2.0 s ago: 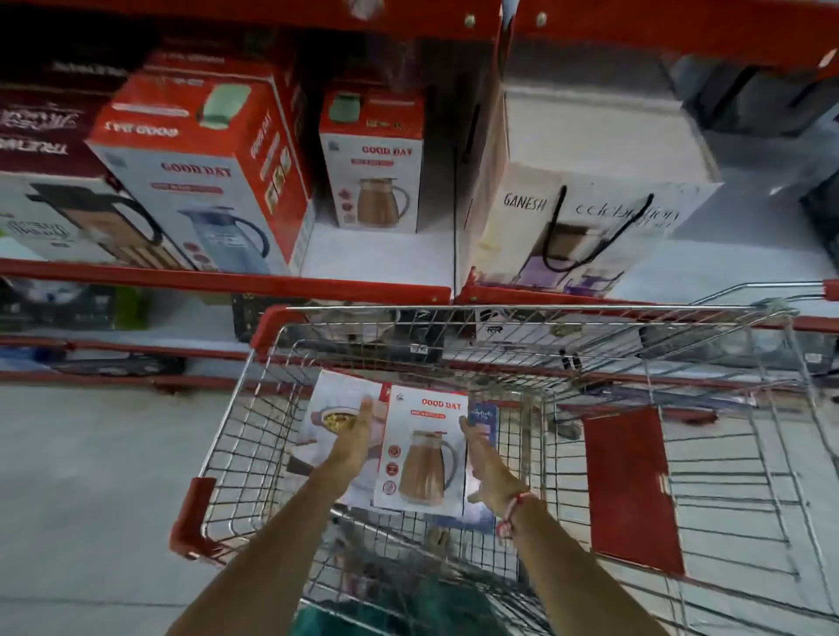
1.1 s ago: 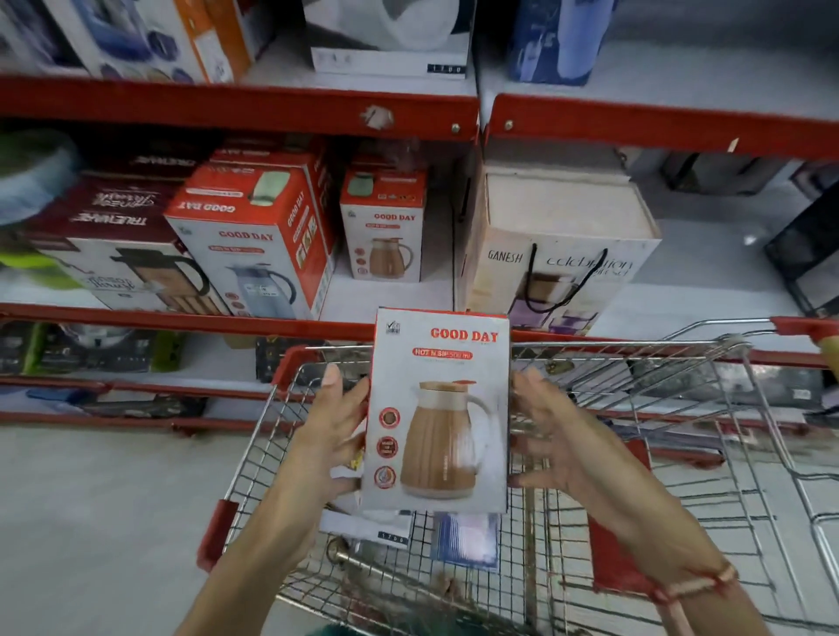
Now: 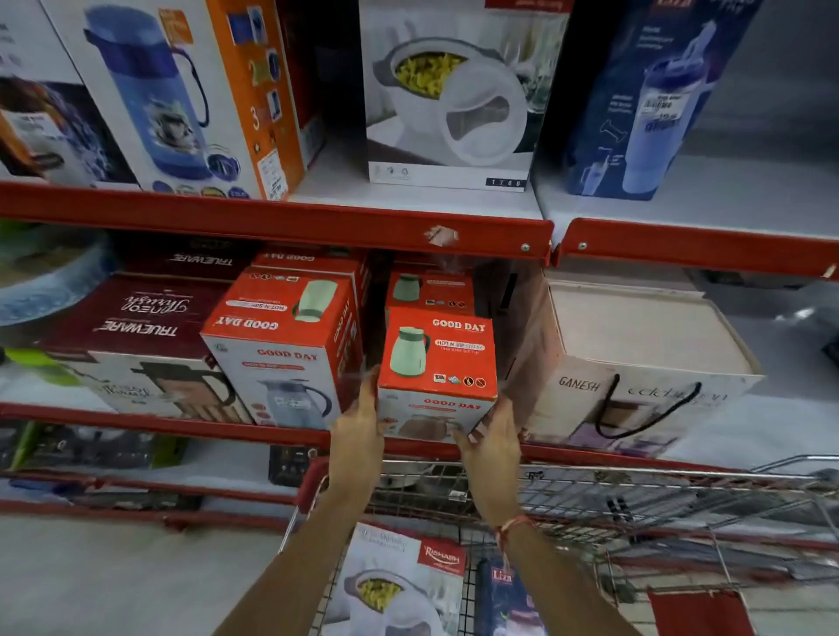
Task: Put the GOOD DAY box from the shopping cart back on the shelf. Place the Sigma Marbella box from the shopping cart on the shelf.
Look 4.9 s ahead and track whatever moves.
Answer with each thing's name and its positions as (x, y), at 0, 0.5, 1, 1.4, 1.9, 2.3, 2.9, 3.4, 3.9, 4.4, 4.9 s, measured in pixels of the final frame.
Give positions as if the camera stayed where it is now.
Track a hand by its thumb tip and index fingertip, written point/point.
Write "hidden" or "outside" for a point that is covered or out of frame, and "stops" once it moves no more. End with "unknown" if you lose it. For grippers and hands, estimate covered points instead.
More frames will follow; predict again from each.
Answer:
Sigma Marbella casserole box: (397, 590) (397, 590) (389, 610) (397, 617) (424, 629) (500, 615) (522, 286) (462, 32) (451, 90) stops
left hand: (384, 419)/(369, 373) (384, 423)/(370, 381) (358, 579)/(334, 559) (369, 583)/(355, 600) (364, 633)/(353, 607) (386, 609)/(387, 556) (395, 349)/(368, 225) (363, 102)/outside (375, 156)/(336, 79) (411, 318)/(409, 295) (492, 592)/(490, 590)
right hand: (445, 423)/(480, 392) (441, 416)/(467, 401) (432, 592)/(470, 573) (435, 595)/(462, 598) (495, 633)/(511, 564) (616, 624)/(650, 509) (643, 336)/(725, 216) (562, 110)/(635, 18) (537, 144)/(589, 71) (570, 355)/(568, 331) (579, 631)/(572, 627)

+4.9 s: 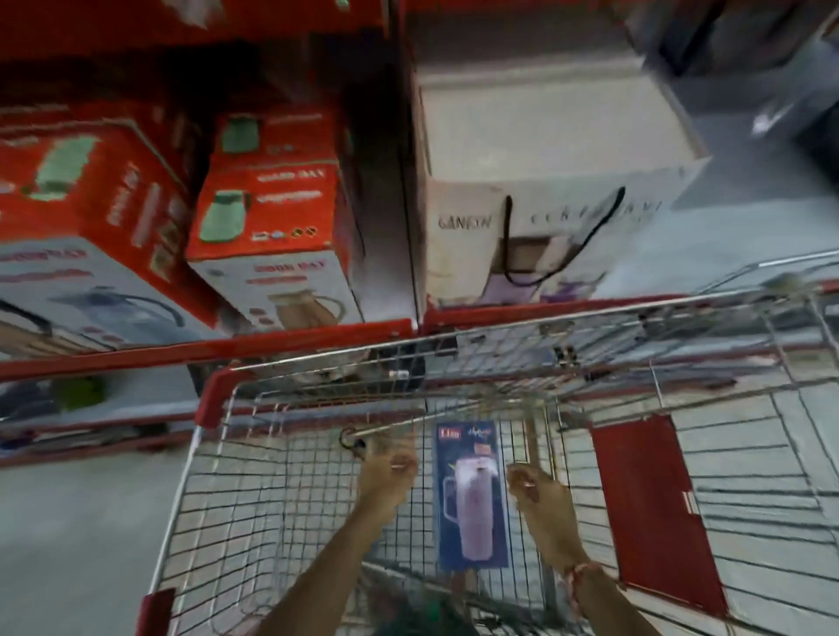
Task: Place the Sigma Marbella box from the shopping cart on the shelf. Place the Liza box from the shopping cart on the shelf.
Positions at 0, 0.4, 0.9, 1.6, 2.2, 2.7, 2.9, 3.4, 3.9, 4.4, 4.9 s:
blue Liza box with pink tumbler picture: (469, 494) (471, 492) (460, 491) (411, 514) hidden outside outside outside outside outside outside
left hand: (418, 462)/(419, 459) (458, 479)/(445, 470) (429, 487)/(397, 426) (334, 523)/(292, 366) unknown
right hand: (510, 477)/(504, 473) (494, 454)/(483, 475) (502, 484)/(495, 452) (519, 517)/(522, 405) unknown

